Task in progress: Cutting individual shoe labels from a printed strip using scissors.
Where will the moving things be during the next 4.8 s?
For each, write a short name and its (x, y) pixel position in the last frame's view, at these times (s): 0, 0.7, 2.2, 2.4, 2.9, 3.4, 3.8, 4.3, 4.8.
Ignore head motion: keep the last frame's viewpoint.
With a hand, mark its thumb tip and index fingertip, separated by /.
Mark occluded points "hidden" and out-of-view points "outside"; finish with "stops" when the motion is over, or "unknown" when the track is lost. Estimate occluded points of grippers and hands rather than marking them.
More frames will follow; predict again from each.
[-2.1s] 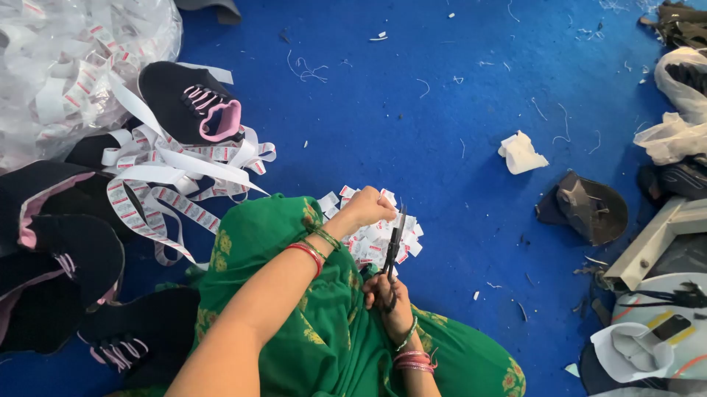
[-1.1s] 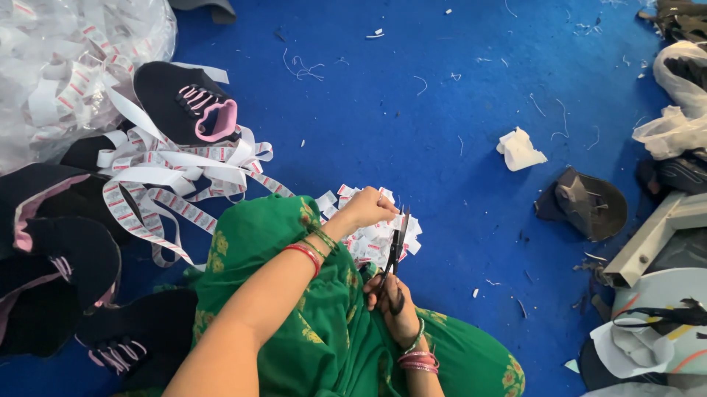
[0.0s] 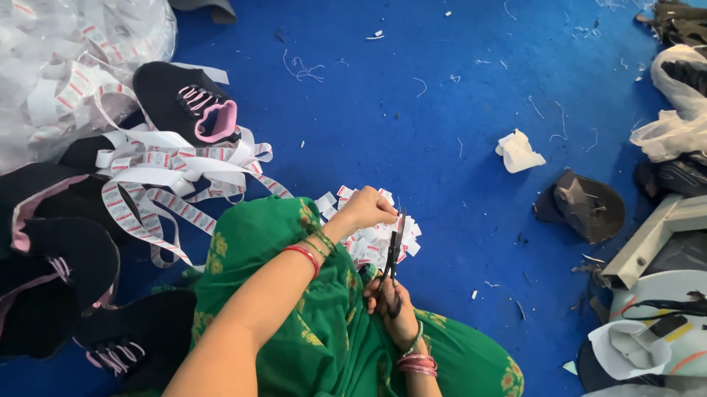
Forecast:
black scissors: (393, 254) (437, 258) (407, 254) (438, 254) (388, 256) (397, 257) (425, 255) (389, 252) (445, 262)
left hand: (394, 220)/(393, 215) (387, 215)/(392, 212) (397, 238)/(396, 238) (388, 249)/(386, 250) (389, 209)/(389, 210) (390, 227)/(392, 226) (389, 212)/(388, 211) (389, 214)/(390, 210) (390, 222)/(392, 215)
right hand: (389, 279)/(373, 286) (438, 273)/(410, 278) (397, 272)/(382, 278) (414, 265)/(408, 269) (391, 276)/(366, 285) (385, 276)/(378, 285) (425, 269)/(400, 275) (378, 280)/(370, 290) (435, 270)/(417, 274)

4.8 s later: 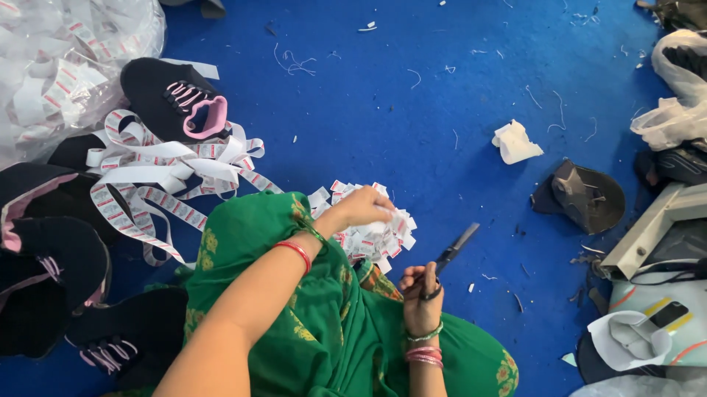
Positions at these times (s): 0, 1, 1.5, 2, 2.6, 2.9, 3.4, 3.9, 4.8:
black scissors: (445, 258) (414, 251) (391, 255) (390, 251) (426, 255) (390, 253) (401, 252) (414, 257) (449, 260)
left hand: (390, 218)/(391, 211) (392, 243)/(395, 243) (388, 200)/(389, 199) (390, 211)/(390, 209) (388, 208)/(392, 204) (387, 209)/(389, 209) (389, 222)/(390, 220) (388, 203)/(387, 202) (400, 240)/(396, 239)
right hand: (436, 266)/(417, 270) (402, 266)/(384, 271) (396, 276)/(366, 286) (377, 273)/(369, 287) (429, 269)/(399, 273) (388, 276)/(364, 285) (387, 273)/(377, 279) (419, 272)/(383, 281) (429, 263)/(423, 267)

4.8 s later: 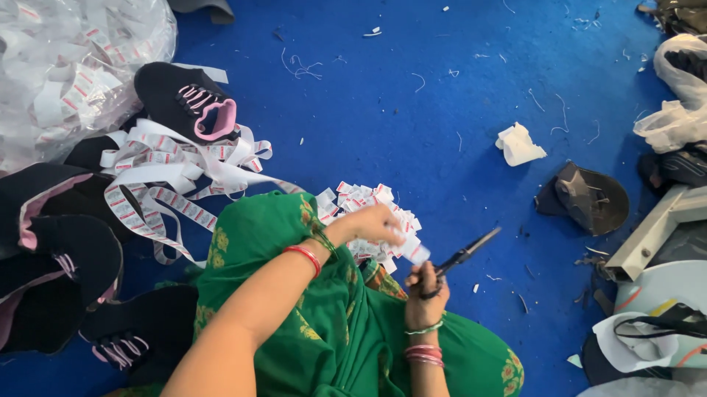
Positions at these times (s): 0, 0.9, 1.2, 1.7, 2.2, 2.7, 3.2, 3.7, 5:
black scissors: (451, 261) (399, 252) (451, 259) (397, 255) (400, 252) (427, 260) (393, 255) (450, 257) (393, 255)
left hand: (401, 242)/(398, 241) (396, 214)/(397, 212) (397, 241)/(398, 238) (396, 217)/(396, 217) (396, 216)/(395, 216) (392, 205)/(393, 204) (392, 216)/(392, 215) (394, 227)/(393, 227) (391, 212)/(396, 212)
right hand: (431, 265)/(425, 268) (388, 275)/(378, 283) (432, 266)/(422, 268) (398, 277)/(374, 283) (387, 278)/(380, 284) (430, 273)/(396, 281) (382, 279)/(372, 287) (432, 264)/(422, 267) (384, 280)/(372, 287)

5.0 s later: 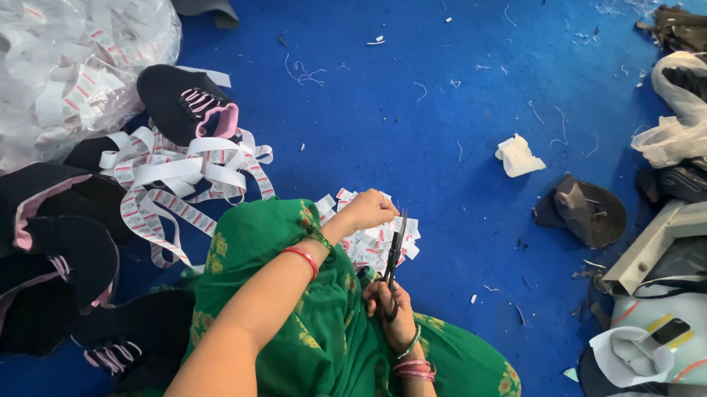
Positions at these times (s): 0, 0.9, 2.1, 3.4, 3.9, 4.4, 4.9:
black scissors: (392, 258) (398, 261) (408, 266) (397, 263) (397, 258) (427, 262) (391, 254)
right hand: (383, 284)/(371, 290) (399, 280)/(373, 288) (411, 283)/(383, 293) (399, 280)/(375, 288) (384, 283)/(377, 292) (428, 276)/(401, 279) (381, 283)/(369, 292)

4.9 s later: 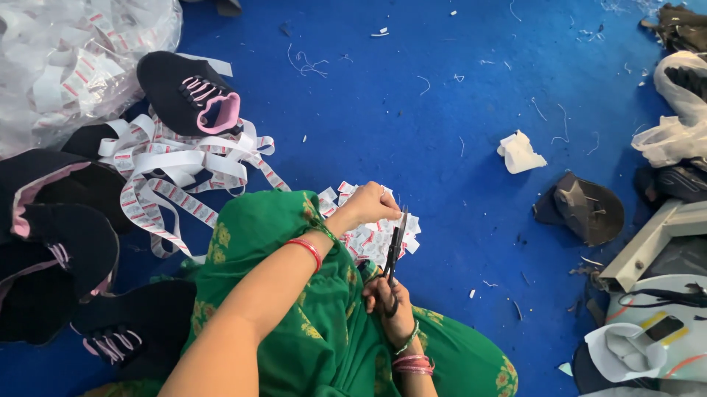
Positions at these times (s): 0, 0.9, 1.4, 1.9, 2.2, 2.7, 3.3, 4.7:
black scissors: (393, 251) (392, 259) (394, 253) (429, 259) (391, 258) (404, 255) (397, 261) (393, 258)
right hand: (382, 280)/(370, 289) (395, 277)/(369, 285) (380, 275)/(372, 284) (429, 271)/(400, 276) (392, 278)/(368, 287) (399, 279)/(380, 287) (403, 279)/(374, 286) (392, 277)/(371, 281)

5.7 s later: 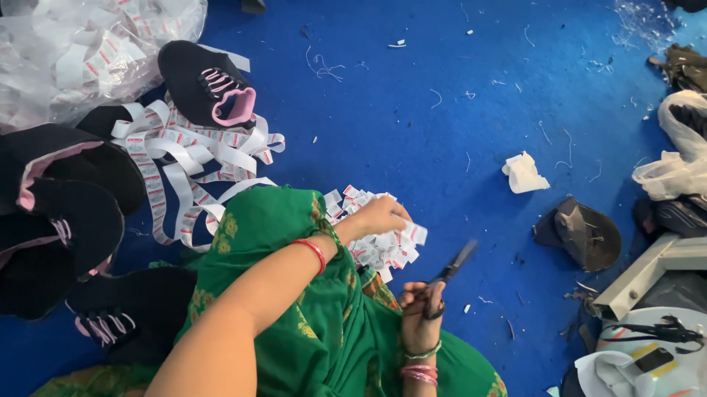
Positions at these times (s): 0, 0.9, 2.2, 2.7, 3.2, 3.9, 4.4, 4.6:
black scissors: (446, 273) (413, 265) (446, 276) (394, 265) (427, 269) (394, 263) (435, 269) (439, 272)
left hand: (405, 230)/(408, 228) (404, 247)/(404, 246) (397, 246)/(396, 246) (397, 223)/(399, 220) (399, 265)/(402, 263) (401, 223)/(400, 221) (399, 271)/(399, 271) (401, 227)/(402, 227)
right hand: (445, 286)/(424, 292) (403, 279)/(381, 283) (432, 279)/(420, 281) (392, 283)/(371, 289) (405, 279)/(399, 283) (389, 284)/(372, 292) (413, 279)/(408, 282) (436, 281)/(407, 285)

